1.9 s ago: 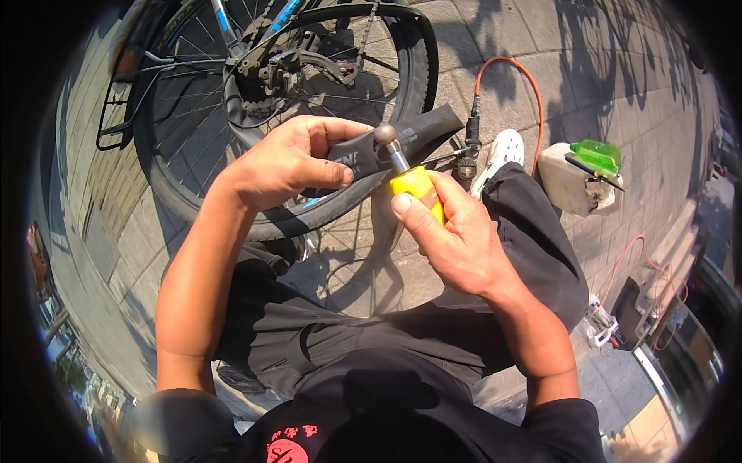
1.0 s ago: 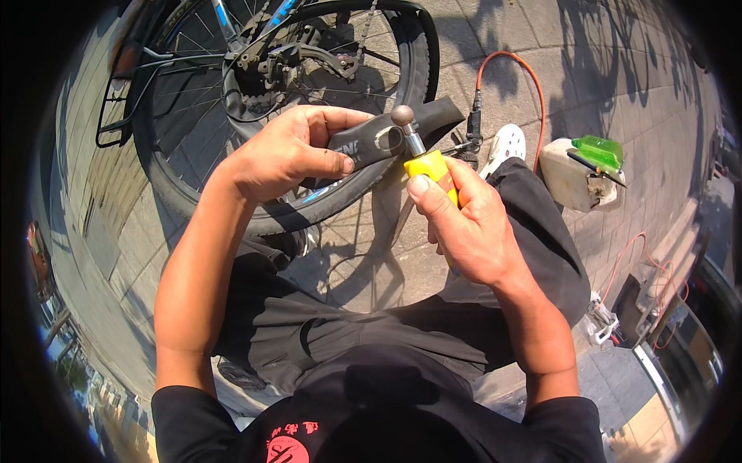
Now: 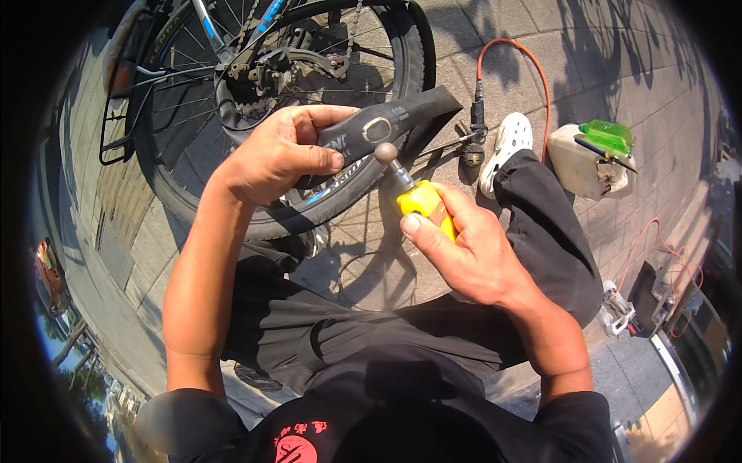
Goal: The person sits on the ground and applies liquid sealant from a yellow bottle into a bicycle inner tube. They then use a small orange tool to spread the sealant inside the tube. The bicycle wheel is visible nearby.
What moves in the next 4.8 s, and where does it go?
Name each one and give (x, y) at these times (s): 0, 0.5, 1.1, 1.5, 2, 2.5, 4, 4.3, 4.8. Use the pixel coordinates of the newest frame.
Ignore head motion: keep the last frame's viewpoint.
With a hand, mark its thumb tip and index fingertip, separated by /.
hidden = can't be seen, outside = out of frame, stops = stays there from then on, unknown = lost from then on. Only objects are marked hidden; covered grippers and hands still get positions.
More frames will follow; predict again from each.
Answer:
yellow rotary grinder with ball tip: (423, 206) (396, 209) (383, 190) (399, 251) (646, 301) (640, 150) stops
black bicycle inner tube: (376, 130) (369, 131) (360, 132) (363, 121) (360, 104) (374, 93) stops
left hand: (346, 165)/(370, 121) (327, 161)/(362, 119) (309, 161)/(349, 117) (319, 160)/(358, 116) (322, 193)/(338, 147) (326, 253)/(331, 223) (334, 253)/(338, 219) (324, 258)/(324, 228) (320, 255)/(321, 225)
right hand: (405, 223)/(413, 204) (380, 225)/(393, 204) (370, 210)/(387, 193) (380, 300)/(389, 249) (652, 316)/(637, 269) (645, 165)/(644, 159) (610, 196)/(594, 198) (554, 152)/(557, 160) (554, 134)/(569, 146)

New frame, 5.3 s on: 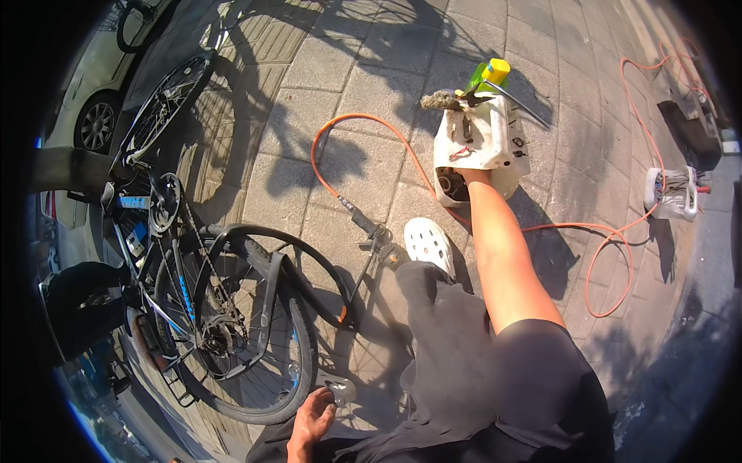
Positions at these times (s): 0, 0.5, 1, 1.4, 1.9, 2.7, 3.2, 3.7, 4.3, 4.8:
white plastic jar: hidden (459, 192) outside outside outside outside outside (282, 408) (314, 402) (326, 388)
round white jar lid: hidden (474, 215) outside outside outside outside outside (329, 370) (385, 329) hidden
left hand: (333, 406)/(325, 389) (331, 399)/(319, 377) outside outside outside outside outside (345, 388)/(330, 367) (396, 344)/(384, 332) outside/(285, 458)
right hand: (451, 151)/(473, 135) (474, 195)/(466, 196) unknown

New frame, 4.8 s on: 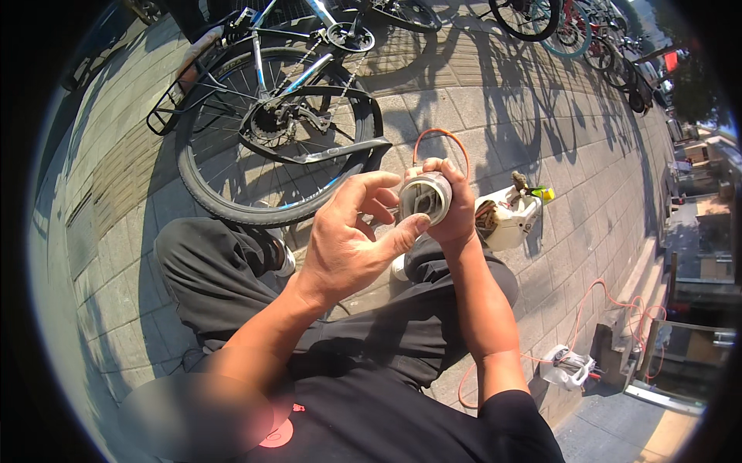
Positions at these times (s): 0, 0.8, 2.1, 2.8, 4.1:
white plastic jar: (425, 197) (419, 194) (421, 206) (407, 236) (358, 261)
left hand: (414, 222)/(396, 187) (393, 217)/(388, 214) (376, 244)/(396, 232) (376, 244)/(364, 226) (332, 273)/(337, 268)
right hand: (449, 163)/(425, 167) (440, 168)/(421, 169) (465, 172)/(453, 172) (437, 202)/(423, 201) (378, 232)/(370, 236)

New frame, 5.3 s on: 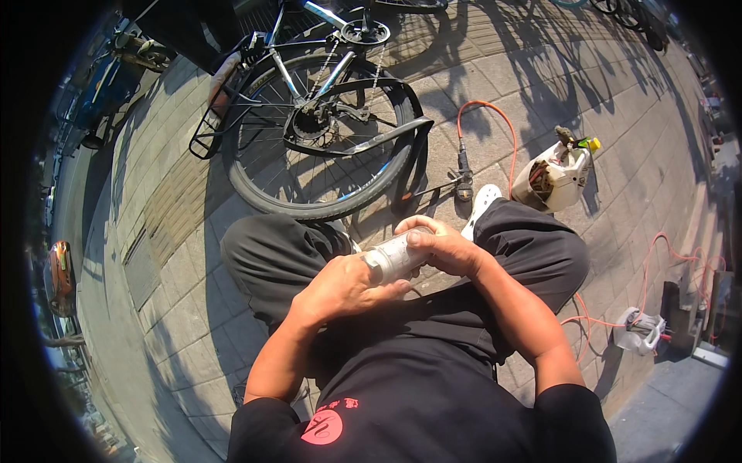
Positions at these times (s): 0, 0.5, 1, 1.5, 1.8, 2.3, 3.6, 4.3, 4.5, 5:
white plastic jar: (397, 257) (392, 266) (408, 260) (409, 265) (417, 245) (436, 244) (433, 264) (454, 178) (477, 161) (493, 169)
small orange glue tube: hidden hidden hidden hidden hidden hidden hidden (386, 158) (382, 149) (376, 175)
left hand: (400, 289)/(383, 274) (399, 307)/(397, 259) (403, 315)/(401, 258) (404, 302)/(397, 245) (384, 285)/(393, 223) (389, 274)/(406, 243) (392, 267)/(412, 255) (365, 138)/(374, 146) (363, 130)/(369, 139) (379, 154)/(381, 159)
right hand: (408, 234)/(395, 233) (407, 291)/(404, 227) (425, 297)/(424, 222) (444, 298)/(419, 233) (451, 283)/(427, 213) (453, 282)/(436, 217) (463, 297)/(440, 225) (443, 197)/(452, 168) (465, 170)/(482, 156) (492, 193)/(512, 197)

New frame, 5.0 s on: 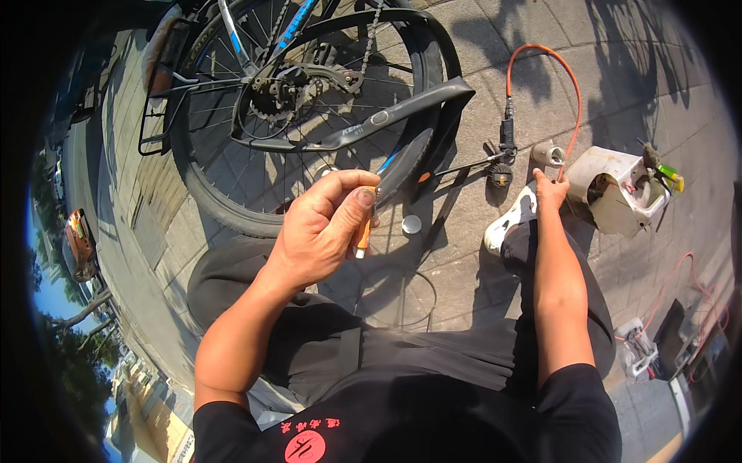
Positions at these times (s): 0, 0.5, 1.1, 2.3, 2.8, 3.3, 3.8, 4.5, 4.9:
black bicycle inner tube: (380, 118) (380, 118) (380, 118) (380, 118) (380, 118) (367, 116) (342, 258) (309, 270) (306, 271)
small orange glue tube: (364, 229) (414, 249) (406, 263) (350, 363) (682, 234) (659, 211) (384, 263) (324, 268) (323, 264)
left hand: (368, 195)/(377, 183) (428, 281)/(422, 207) (393, 273)/(393, 242) (271, 249)/(304, 295) (364, 139)/(378, 163) (392, 95)/(394, 108) (362, 273)/(363, 247) (327, 283)/(326, 258) (326, 282)/(325, 260)
right hand: (537, 169)/(559, 178) (410, 248)/(417, 265) (415, 263)/(416, 259) (402, 370)/(351, 325) (703, 263)/(707, 190) (693, 247)/(685, 170) (399, 281)/(371, 241) (329, 282)/(326, 255) (326, 275)/(323, 249)

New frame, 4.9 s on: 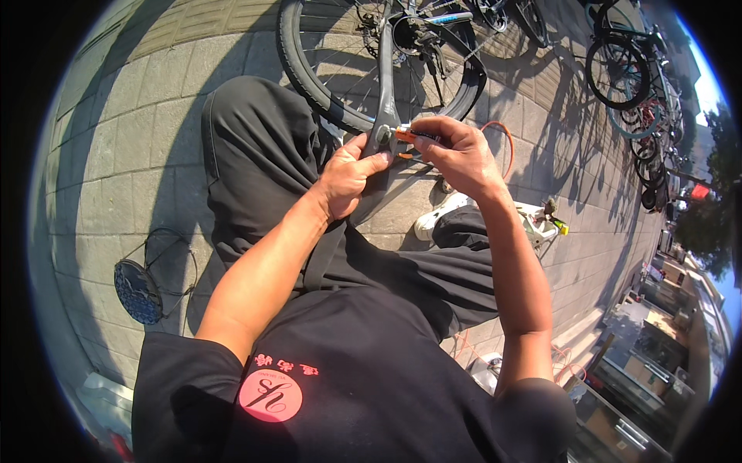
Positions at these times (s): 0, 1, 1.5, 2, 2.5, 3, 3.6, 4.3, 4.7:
black bicycle inner tube: (384, 135) (382, 134) (378, 135) (383, 129) (384, 124) (384, 117) (384, 119) (385, 121) (388, 127)
small orange glue tube: (410, 137) (411, 130) (402, 144) (464, 162) (422, 184) (403, 179) (401, 180) (395, 177) (409, 182)
right hand: (416, 142)/(413, 129) (422, 135)/(418, 124) (416, 141)/(412, 132) (484, 176)/(446, 153) (395, 173)/(412, 174) (381, 167)/(395, 167) (381, 167)/(394, 164) (380, 165)/(391, 163) (392, 173)/(400, 164)

